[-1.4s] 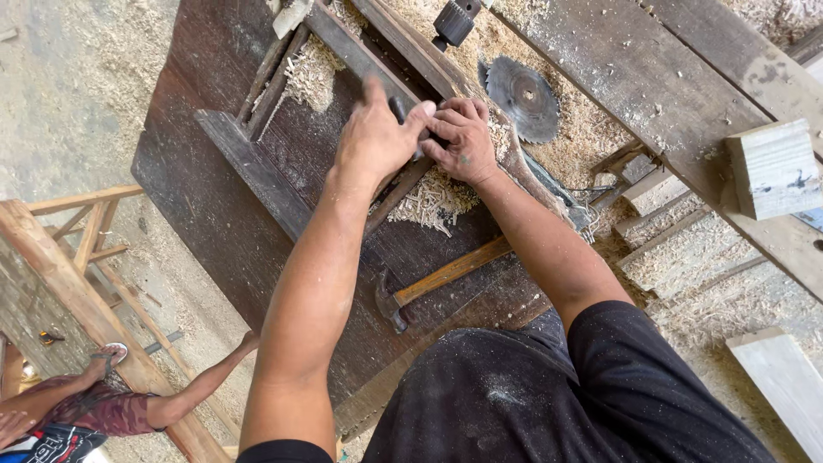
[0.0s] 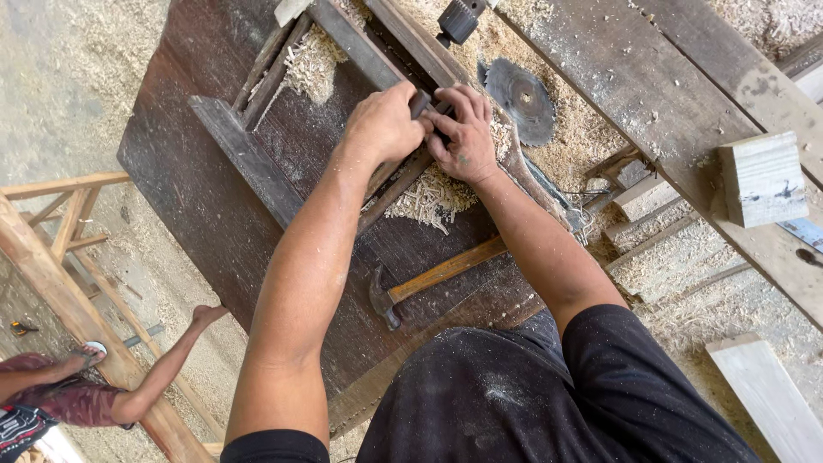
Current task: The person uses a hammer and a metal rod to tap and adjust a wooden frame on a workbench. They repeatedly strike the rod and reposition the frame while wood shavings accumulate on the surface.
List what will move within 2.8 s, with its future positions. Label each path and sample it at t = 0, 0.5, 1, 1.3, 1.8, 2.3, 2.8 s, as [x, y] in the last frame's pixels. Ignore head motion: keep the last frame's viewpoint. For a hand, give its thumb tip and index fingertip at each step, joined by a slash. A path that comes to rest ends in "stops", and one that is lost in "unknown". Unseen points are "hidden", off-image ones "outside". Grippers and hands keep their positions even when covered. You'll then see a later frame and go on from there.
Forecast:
dark metal rod handle (T-handle): [415, 111] [410, 119] [423, 133] [417, 124] [416, 117] [426, 136] [421, 122]
left hand: [418, 128]/[415, 109] [422, 123]/[402, 111] [413, 140]/[420, 130] [419, 120]/[402, 66] [405, 145]/[411, 124] [423, 105]/[438, 90] [411, 105]/[394, 73]
right hand: [433, 136]/[427, 115] [428, 138]/[428, 125] [427, 136]/[428, 117] [416, 140]/[421, 122] [419, 140]/[428, 123] stops

